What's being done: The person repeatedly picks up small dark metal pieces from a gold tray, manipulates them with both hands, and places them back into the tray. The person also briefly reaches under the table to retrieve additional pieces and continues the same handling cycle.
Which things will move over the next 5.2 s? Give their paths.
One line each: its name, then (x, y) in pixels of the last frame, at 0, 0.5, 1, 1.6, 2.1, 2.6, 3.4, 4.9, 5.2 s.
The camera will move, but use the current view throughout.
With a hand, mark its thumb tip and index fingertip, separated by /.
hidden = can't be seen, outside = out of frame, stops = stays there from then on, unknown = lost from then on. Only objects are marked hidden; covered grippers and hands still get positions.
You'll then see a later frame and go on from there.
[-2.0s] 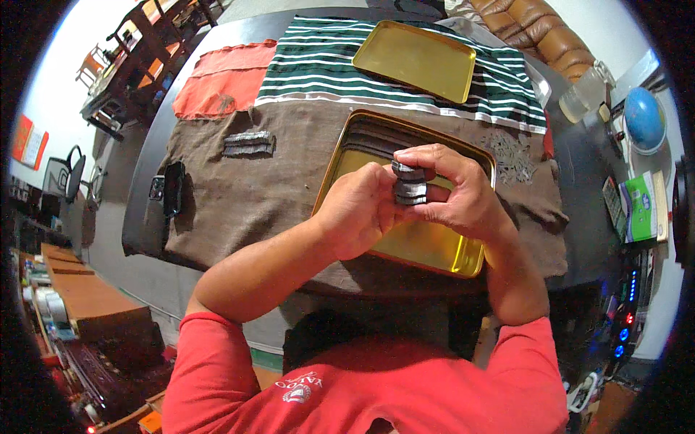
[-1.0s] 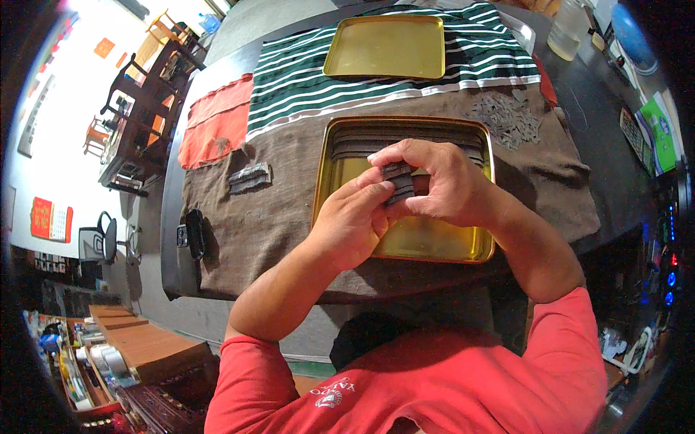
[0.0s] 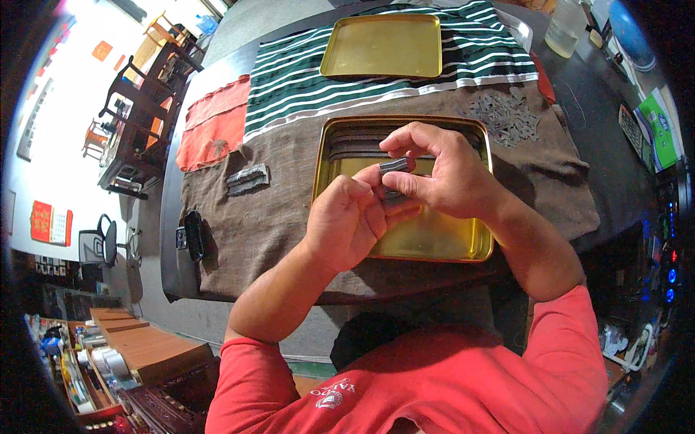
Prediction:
left hand: (362, 192)/(400, 168) (355, 182)/(399, 165) (361, 188)/(404, 162) (357, 184)/(403, 163) (359, 181)/(408, 164) (374, 174)/(403, 163) (378, 177)/(399, 163) stops
right hand: (392, 177)/(389, 149) (398, 181)/(388, 148) (403, 183)/(388, 150) (408, 168)/(392, 146) (406, 159)/(393, 148) (415, 165)/(394, 153) (409, 170)/(394, 158) (403, 175)/(390, 160) (403, 177)/(395, 161)

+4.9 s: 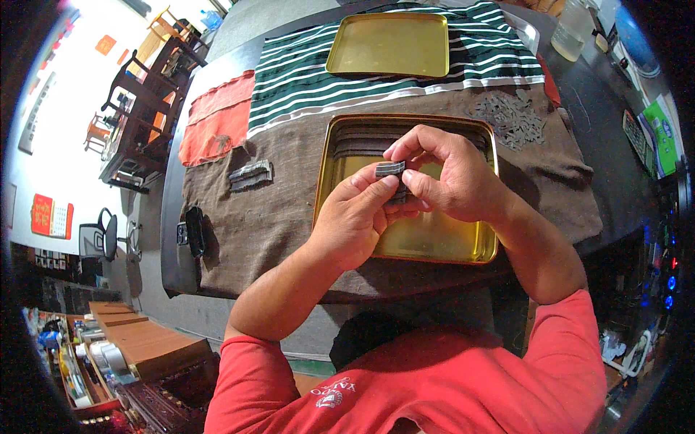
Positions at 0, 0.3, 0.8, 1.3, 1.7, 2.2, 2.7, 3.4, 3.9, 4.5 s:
stack of small dark metal pieces: (394, 177) (394, 177) (401, 185) (402, 188) (403, 189) (409, 191) (410, 196) (410, 200) (406, 181) (403, 170)
left hand: (388, 178)/(404, 165) (387, 176)/(405, 163) (400, 186)/(416, 183) (405, 188)/(419, 190) (412, 192)/(423, 196) (419, 196)/(430, 204) (425, 202)/(432, 209) (432, 204)/(439, 215) (394, 177)/(404, 175) (410, 191)/(403, 136)
right hand: (409, 175)/(395, 159) (409, 177)/(401, 160) (416, 169)/(408, 153) (419, 181)/(412, 153) (425, 184)/(415, 155) (426, 187)/(415, 163) (422, 191)/(412, 165) (418, 192)/(407, 167) (402, 218)/(380, 159) (403, 173)/(408, 139)

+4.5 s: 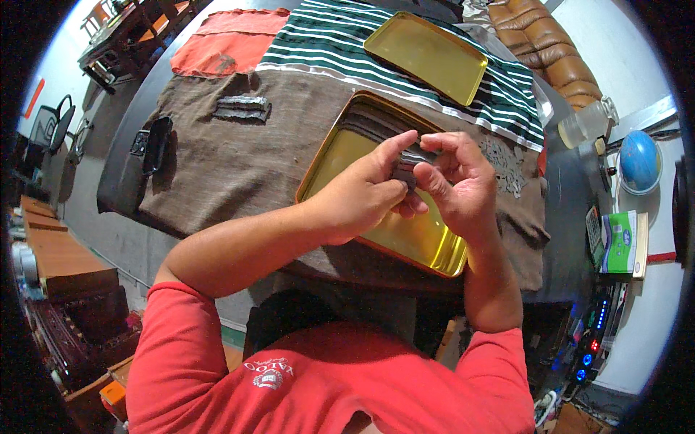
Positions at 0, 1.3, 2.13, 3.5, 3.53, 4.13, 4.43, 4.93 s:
stack of small dark metal pieces: (412, 167) (452, 177) (352, 136) (342, 148) stops
left hand: (407, 188)/(417, 138) (366, 138)/(368, 76) (292, 60)/(289, 49) (296, 63)/(296, 55) (296, 63)/(297, 55) (299, 64)/(303, 60) (293, 69)/(297, 70) (283, 57)/(285, 62)
right hand: (416, 170)/(428, 143) (421, 175)/(432, 160) (356, 139)/(351, 128) (360, 161)/(352, 161) (358, 166)/(348, 165) (510, 202)/(501, 188) (524, 337)/(522, 337) (445, 380)/(444, 379)

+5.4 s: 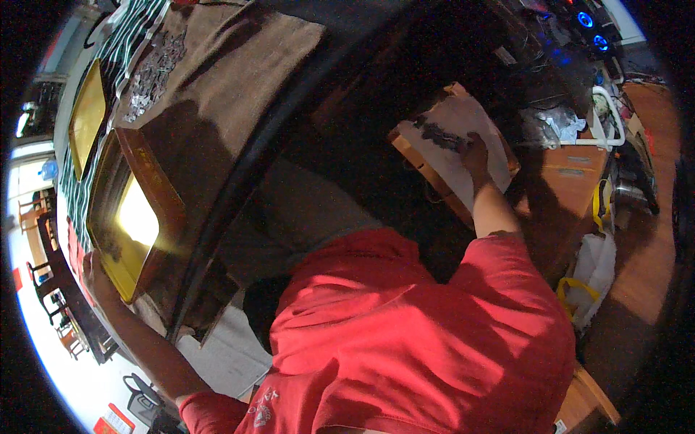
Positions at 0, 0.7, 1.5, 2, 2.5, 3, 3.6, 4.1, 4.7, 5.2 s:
stack of small dark metal pieces: (458, 144) (457, 143) hidden hidden (211, 31) (88, 176) (113, 197) (117, 206) (118, 211) (121, 215)
left hand: (87, 253)/(93, 248) (95, 276)/(101, 276) (91, 282)/(97, 284) (58, 239)/(65, 234) (73, 225)/(79, 204) (83, 217)/(83, 184) (94, 226)/(97, 193) (98, 225)/(98, 201) (99, 227)/(96, 205) (94, 226)/(97, 205)
right hand: (460, 143)/(468, 135) (460, 138)/(461, 136) (458, 168)/(465, 157) (452, 160)/(454, 150) (189, 36)/(183, 21) (85, 202)/(76, 192) (110, 227)/(77, 213) (113, 234)/(83, 221) (113, 238)/(82, 227) (111, 241)/(81, 230)

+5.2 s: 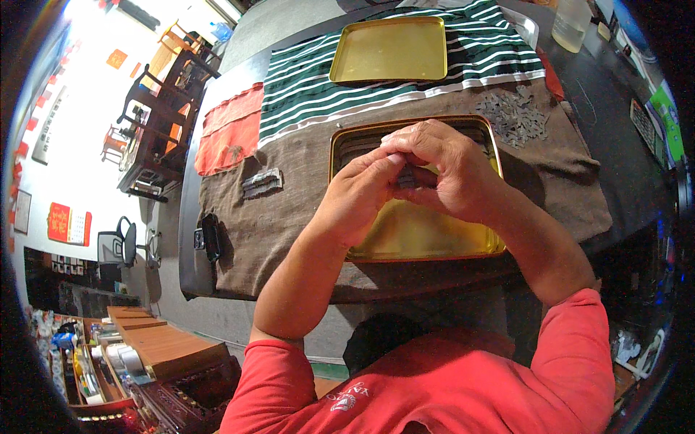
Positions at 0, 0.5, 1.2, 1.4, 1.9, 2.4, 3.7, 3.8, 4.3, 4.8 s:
stack of small dark metal pieces: (405, 176) (403, 173) (393, 153) (395, 149) (400, 164) (412, 163) (393, 179) (392, 179) (392, 176) hidden
left hand: (393, 157)/(419, 150) (395, 159)/(419, 149) (398, 162)/(413, 140) (400, 163)/(398, 123) (410, 170)/(402, 118) (284, 112)/(276, 100) (295, 112)/(291, 106) stops
right hand: (401, 193)/(389, 147) (399, 193)/(388, 148) (401, 183)/(397, 130) (404, 165)/(400, 129) (406, 165)/(403, 157) (411, 158)/(410, 149) (388, 182)/(393, 175) (381, 177)/(390, 172) (378, 165)/(389, 165) (380, 185)/(372, 148)

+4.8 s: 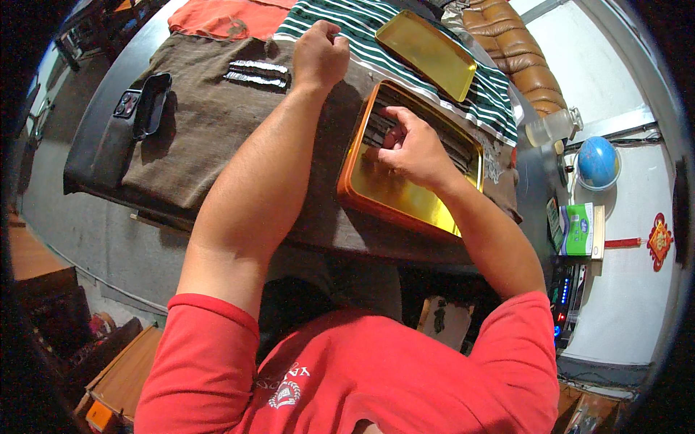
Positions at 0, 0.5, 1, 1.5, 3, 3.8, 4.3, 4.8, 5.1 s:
left hand: (340, 36)/(335, 29) (340, 36)/(336, 30) (340, 36)/(336, 30) (340, 36)/(336, 32) (271, 16)/(275, 16) unknown
right hand: (378, 146)/(385, 112) (384, 148)/(389, 119) (393, 139)/(390, 118) (376, 128)/(388, 109) (424, 349)/(422, 348) (429, 328)/(437, 322) stops

